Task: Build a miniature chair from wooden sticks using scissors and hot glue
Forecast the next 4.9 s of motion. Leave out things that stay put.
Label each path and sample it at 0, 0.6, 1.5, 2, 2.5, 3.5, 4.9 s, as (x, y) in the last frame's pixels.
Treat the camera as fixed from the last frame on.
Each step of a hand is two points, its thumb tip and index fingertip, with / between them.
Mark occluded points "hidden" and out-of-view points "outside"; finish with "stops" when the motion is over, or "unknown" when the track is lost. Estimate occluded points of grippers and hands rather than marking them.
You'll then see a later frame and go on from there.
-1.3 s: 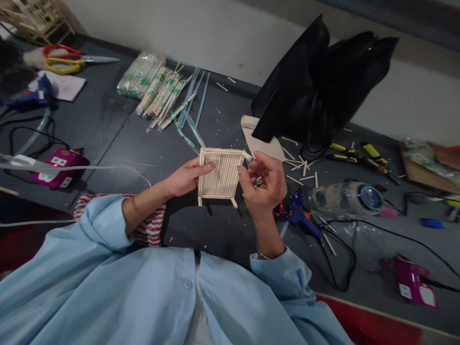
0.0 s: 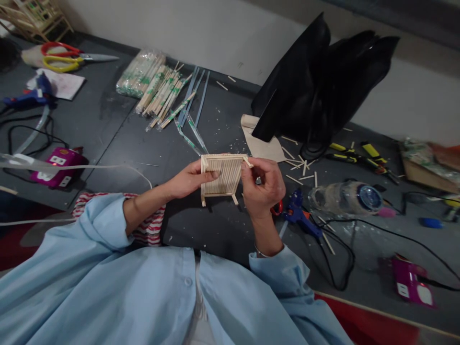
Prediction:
miniature wooden stick chair: (221, 177) (219, 172) (222, 171) (221, 173) (224, 192) (215, 160) (213, 173)
left hand: (220, 175)/(228, 161) (215, 164)/(220, 158) (207, 150)/(211, 131) (206, 147)/(211, 143) (205, 145)/(222, 155) (203, 143)/(203, 146) (166, 116)/(167, 115)
right hand: (245, 163)/(246, 161) (233, 163)/(235, 162) (237, 160)/(238, 164) (235, 160)/(236, 164) (229, 170)/(230, 173) (238, 158)/(236, 161) (242, 166)/(240, 177)

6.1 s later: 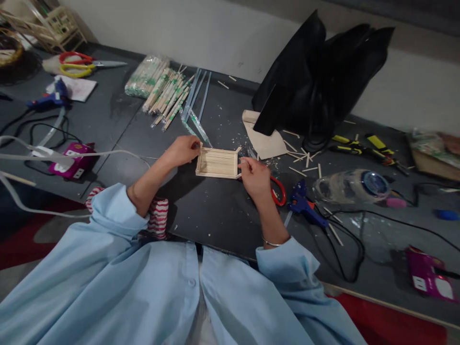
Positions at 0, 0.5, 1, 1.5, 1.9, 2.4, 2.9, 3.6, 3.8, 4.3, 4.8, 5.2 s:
miniature wooden stick chair: (218, 163) (218, 165) (223, 177) (221, 185) (225, 175) (229, 168) (231, 171) (227, 172) (224, 170) (222, 174) (219, 176) (216, 179)
scissors with red and yellow handles: (274, 189) (274, 189) (274, 189) (274, 189) (274, 189) (274, 189) (274, 189) (274, 189) (274, 189) (274, 189) (263, 181) (273, 190)
left hand: (200, 150)/(201, 151) (198, 151)/(201, 149) (220, 161)/(218, 166) (230, 172)/(231, 173) (225, 159)/(228, 157) (221, 157)/(226, 148) (228, 163)/(230, 159) (228, 158)/(228, 160) (225, 154)/(225, 156) (223, 160)/(220, 161) (223, 167)/(220, 169) (223, 174)/(221, 177)
right hand: (242, 161)/(235, 161) (236, 162)/(235, 161) (239, 161)/(238, 158) (239, 162)/(236, 158) (270, 148)/(254, 150) (248, 156)/(246, 151) (245, 159)/(244, 153) (242, 161)/(241, 155) (240, 160)/(237, 156) (286, 195)/(288, 189) (262, 191)/(270, 178) (260, 200)/(260, 181)

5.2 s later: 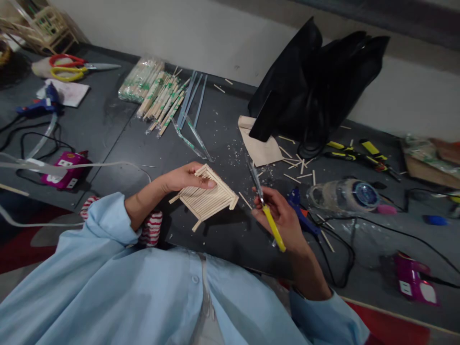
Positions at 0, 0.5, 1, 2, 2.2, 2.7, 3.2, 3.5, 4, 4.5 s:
miniature wooden stick chair: (206, 196) (205, 202) (205, 204) (203, 203) (202, 203) (203, 204) (202, 202) (202, 204) (202, 204) (199, 195)
scissors with red and yellow handles: (264, 203) (245, 211) (244, 212) (242, 211) (240, 211) (241, 213) (241, 211) (239, 211) (239, 212) (254, 214)
left hand: (215, 187)/(214, 187) (216, 197)/(215, 196) (214, 201)/(211, 201) (212, 201)/(214, 199) (213, 202)/(205, 199) (212, 202)/(203, 200) (211, 202)/(206, 200) (210, 201)/(203, 198) (211, 203)/(204, 199) (209, 192)/(211, 189)
right hand: (252, 209)/(253, 190) (236, 211)/(236, 198) (239, 211)/(235, 201) (240, 211)/(234, 200) (241, 214)/(233, 201) (242, 215)/(232, 204) (242, 214)/(233, 203) (241, 213)/(232, 202) (245, 214)/(231, 205) (250, 217)/(242, 203)

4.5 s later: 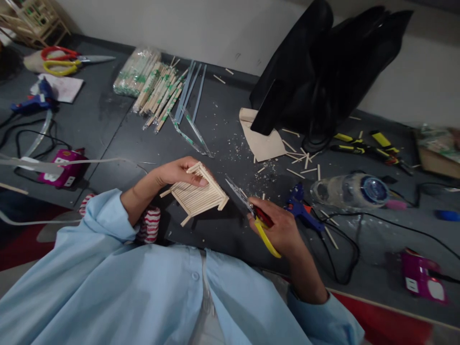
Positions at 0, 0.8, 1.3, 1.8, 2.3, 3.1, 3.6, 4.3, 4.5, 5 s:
miniature wooden stick chair: (197, 192) (196, 191) (195, 188) (195, 189) (199, 177) (223, 166) (216, 157) (232, 171) (235, 171) (217, 192)
scissors with red and yellow handles: (254, 212) (250, 218) (253, 216) (251, 219) (256, 203) (270, 184) (260, 190) (276, 186) (278, 184) (263, 187)
left hand: (207, 188)/(210, 185) (208, 189)/(210, 186) (205, 183)/(208, 181) (206, 185)/(206, 182) (206, 159)/(206, 161) (219, 169)/(225, 161) (215, 159)/(221, 150) (237, 203)/(246, 184) (231, 199)/(235, 189) (220, 185)/(229, 179)
right hand: (251, 214)/(243, 200) (249, 220)/(240, 208) (252, 220)/(243, 205) (251, 221)/(241, 208) (246, 205)/(244, 194) (253, 183)/(255, 169) (239, 196)/(250, 177) (254, 186)/(264, 169) (257, 183)/(264, 167) (241, 191)/(246, 171)

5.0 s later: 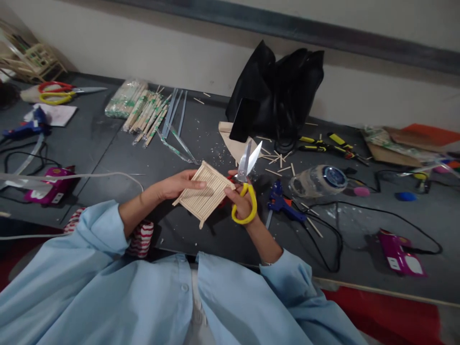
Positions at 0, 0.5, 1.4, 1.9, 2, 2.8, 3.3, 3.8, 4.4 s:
miniature wooden stick chair: (204, 193) (194, 188) (189, 190) (188, 190) (188, 190) (184, 185) (185, 187) (186, 186) (187, 190)
scissors with red and yellow handles: (243, 184) (239, 189) (226, 198) stops
left hand: (205, 184)/(213, 180) (198, 183)/(202, 180) (193, 188)/(198, 186) (192, 190)/(198, 187) (192, 190)/(198, 187) (188, 184)/(194, 181) (189, 186)/(196, 183) (190, 186)/(196, 183) (191, 190)/(198, 186)
right hand: (224, 188)/(228, 173) (227, 188)/(226, 174) (225, 199)/(217, 187) (224, 199)/(217, 187) (225, 199)/(217, 188) (225, 198)/(218, 186) (226, 200)/(217, 188) stops

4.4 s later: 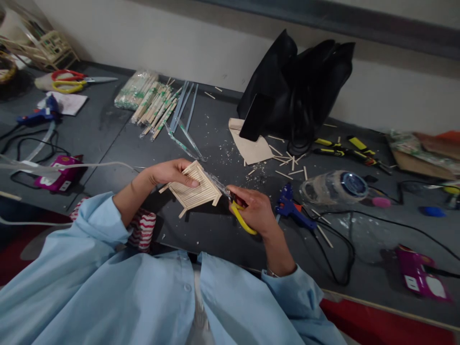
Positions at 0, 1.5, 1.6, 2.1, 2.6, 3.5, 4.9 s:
miniature wooden stick chair: (193, 187) (185, 174) (185, 175) (185, 174) (187, 181) (191, 186) (209, 182)
scissors with red and yellow handles: (232, 199) (236, 198) (236, 198) (235, 197) (232, 199) (230, 198) (252, 178)
left hand: (197, 187)/(204, 184) (188, 173)/(192, 170) (188, 173)/(192, 170) (186, 172)/(189, 169) (191, 179)/(197, 176) (197, 185)/(201, 182) (197, 167)/(198, 168)
right hand: (233, 201)/(223, 189) (234, 200)/(225, 188) (234, 200)/(225, 188) (233, 198)/(226, 187) (230, 201)/(222, 188) (231, 200)/(223, 188) (250, 181)/(257, 166)

